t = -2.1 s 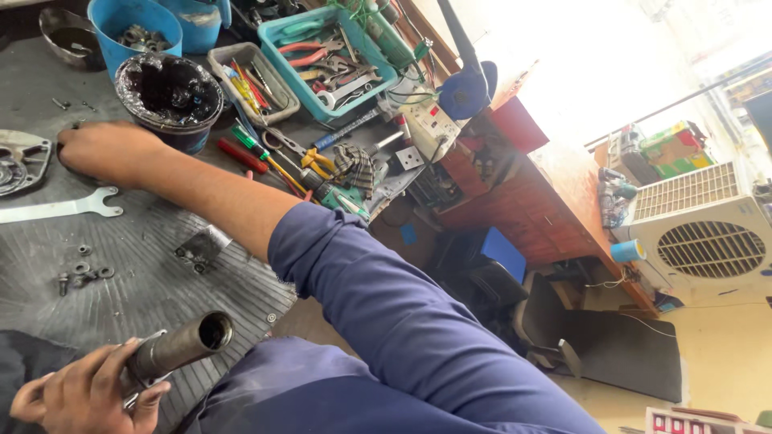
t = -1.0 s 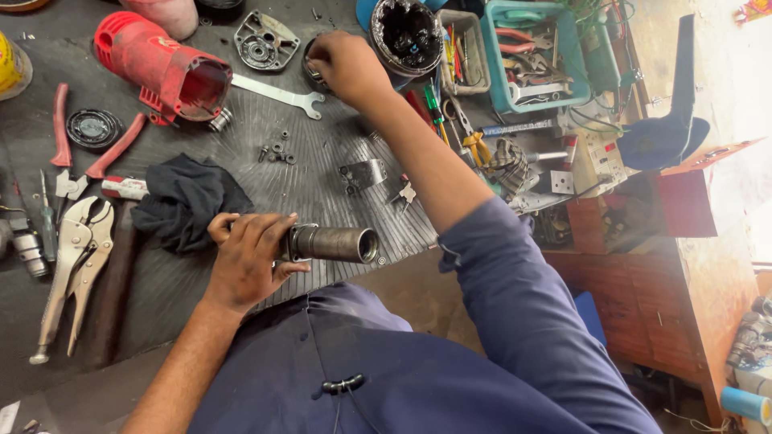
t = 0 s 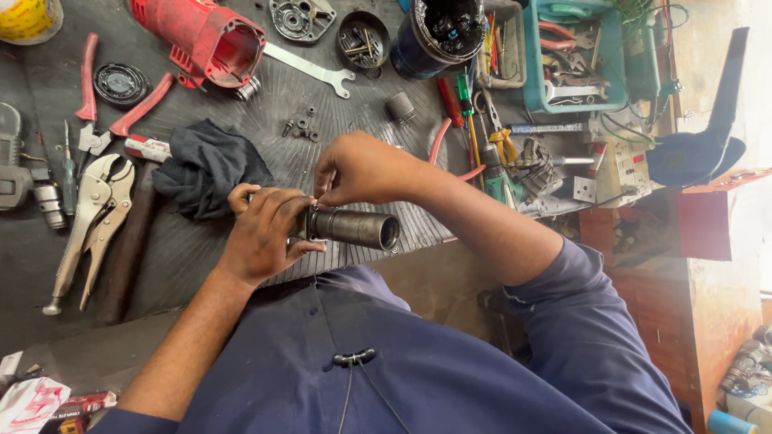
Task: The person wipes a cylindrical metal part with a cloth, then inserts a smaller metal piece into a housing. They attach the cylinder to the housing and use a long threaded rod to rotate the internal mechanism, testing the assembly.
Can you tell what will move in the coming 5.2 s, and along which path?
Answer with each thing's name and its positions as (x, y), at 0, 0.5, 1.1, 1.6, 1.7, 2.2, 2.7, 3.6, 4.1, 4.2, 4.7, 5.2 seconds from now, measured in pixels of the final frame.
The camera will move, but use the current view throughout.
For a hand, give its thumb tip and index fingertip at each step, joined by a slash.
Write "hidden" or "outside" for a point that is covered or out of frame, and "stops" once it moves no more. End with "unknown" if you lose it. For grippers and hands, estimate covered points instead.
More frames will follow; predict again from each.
long red T-handle rod wrench: (600, 179) (600, 179) (600, 179) (600, 179) (600, 179) (722, 225) (742, 350) hidden hidden hidden hidden hidden
left hand: (327, 252)/(309, 199) (326, 251)/(305, 203) (323, 243)/(322, 211) (325, 244)/(324, 210) (326, 245)/(322, 206) (328, 245)/(320, 199) (324, 251)/(290, 183) (323, 251)/(295, 187) (323, 251)/(296, 187) stops
right hand: (324, 206)/(320, 194) (314, 222)/(322, 197) (472, 173)/(474, 158) (469, 240)/(481, 215) (466, 260)/(476, 228) (619, 219)/(615, 222) (650, 276)/(630, 251) (621, 274)/(592, 238) (614, 272)/(584, 235) (614, 259)/(585, 242) (589, 270)/(553, 227) (611, 241)/(587, 230)

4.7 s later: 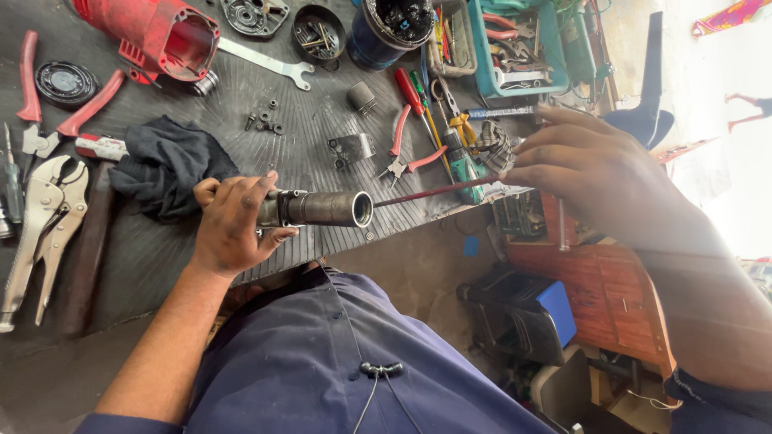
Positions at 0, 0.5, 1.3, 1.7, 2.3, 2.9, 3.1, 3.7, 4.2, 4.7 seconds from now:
long red T-handle rod wrench: (456, 187) (462, 170) (457, 174) (461, 163) (452, 151) (460, 176) (455, 185) (434, 195) (431, 198) (430, 190)
right hand: (547, 209)/(511, 175) (561, 176)/(539, 168) (562, 183)/(541, 173) (557, 170)/(536, 154) (558, 136)/(593, 70) (613, 169)/(576, 140) (597, 162)/(601, 170) (615, 162)/(609, 140) (599, 213)/(584, 170) (593, 168)/(613, 176)

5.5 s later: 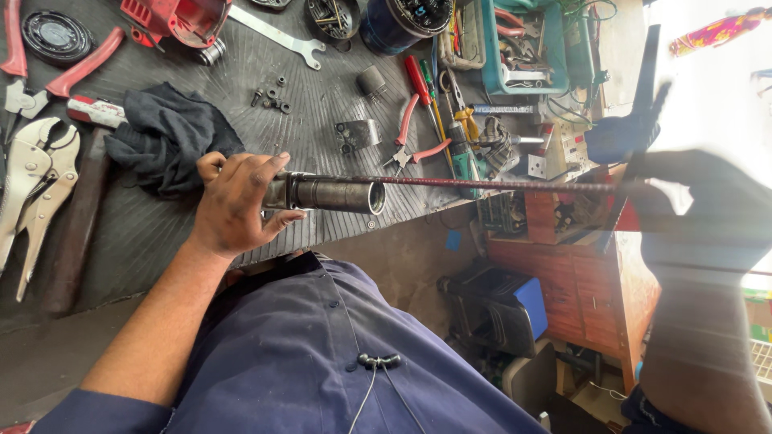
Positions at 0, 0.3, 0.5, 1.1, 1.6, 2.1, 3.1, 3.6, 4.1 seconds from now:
metal cylinder and housing assembly: (308, 192) (307, 192) (307, 193) (304, 194) (310, 193) (315, 196) (314, 194) (322, 194) (342, 193)
long red T-handle rod wrench: (489, 184) (487, 164) (491, 178) (509, 194) (527, 175) (554, 209) (524, 185) (562, 210) (573, 215)
left hand: (307, 219)/(284, 156) (306, 217)/(282, 156) (307, 218)/(283, 157) (305, 220)/(281, 161) (313, 216)/(288, 162) (319, 215)/(297, 164) (323, 206)/(305, 150) (329, 183)/(309, 128) (346, 178)/(336, 129)
right hand: (622, 176)/(631, 168) (633, 175)/(633, 163) (621, 174)/(629, 163) (615, 196)/(621, 169) (647, 197)/(635, 171) (636, 156)/(638, 142) (615, 182)/(641, 112) (626, 222)/(631, 191) (646, 232)/(644, 199)

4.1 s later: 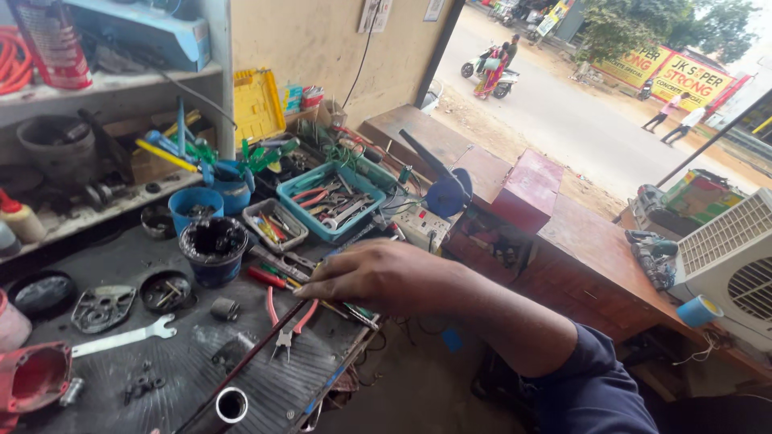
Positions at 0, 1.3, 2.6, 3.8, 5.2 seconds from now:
metal cylinder and housing assembly: (220, 417) outside stops
long red T-handle rod wrench: (268, 338) (275, 343) (297, 339) (265, 334) (263, 339)
left hand: (219, 401)/(180, 376) outside/(152, 432) outside/(171, 426) stops
right hand: (340, 302)/(302, 296) (364, 292)/(324, 284) (347, 279)/(341, 258) (327, 282)/(317, 262) (332, 275)/(312, 272)

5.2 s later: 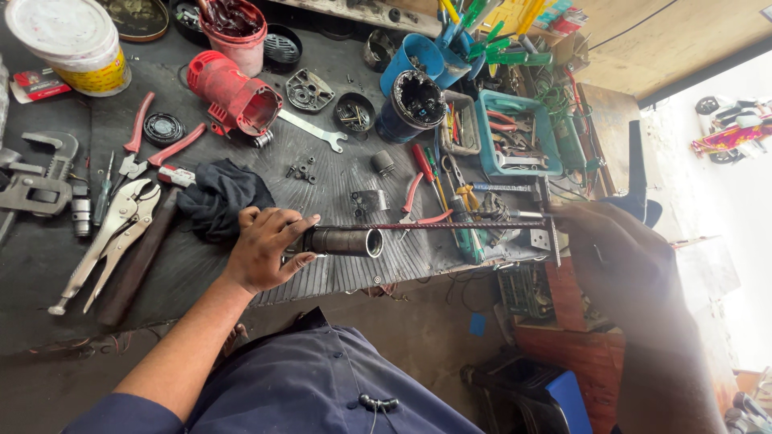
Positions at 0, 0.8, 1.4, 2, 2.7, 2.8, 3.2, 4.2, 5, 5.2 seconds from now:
right hand: (568, 224)/(557, 206) (557, 240)/(550, 206) (565, 235)/(548, 215) (556, 235)/(551, 205) (557, 227)/(558, 208) (561, 234)/(552, 214) (558, 218)/(565, 185) (549, 211)/(551, 218) (553, 214)/(539, 240) (550, 205)/(554, 180)

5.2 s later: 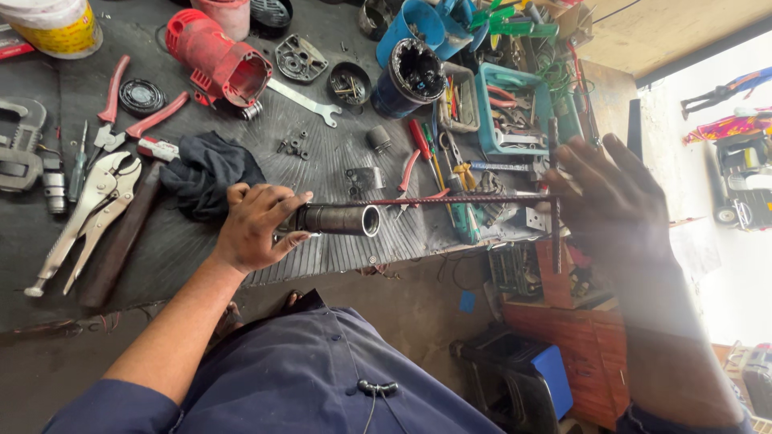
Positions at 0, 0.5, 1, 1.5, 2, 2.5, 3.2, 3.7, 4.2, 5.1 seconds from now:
metal cylinder and housing assembly: (312, 218) (312, 220) (313, 221) (310, 222) (312, 221) (314, 231) (316, 230) (321, 234) (311, 242) (327, 221)
long red T-handle rod wrench: (456, 200) (456, 209) (455, 209) (448, 213) (447, 223) (448, 270) (438, 309) (438, 272) (423, 272) (470, 221)
left hand: (312, 238)/(308, 195) (312, 241)/(309, 197) (313, 245)/(310, 197) (315, 245)/(301, 199) (316, 241)/(300, 199) (308, 243)/(307, 206) (306, 222)/(313, 209) (314, 242)/(316, 213) (297, 254)/(311, 218) (320, 237)/(329, 196)
right hand: (560, 185)/(567, 158) (559, 191)/(548, 235) (499, 217)/(518, 190) (503, 219)/(540, 214) (508, 225)/(525, 227) (514, 275)/(531, 296) (497, 318)/(509, 341) (504, 278)/(516, 300) (481, 272)/(492, 297) (519, 253)/(524, 272)

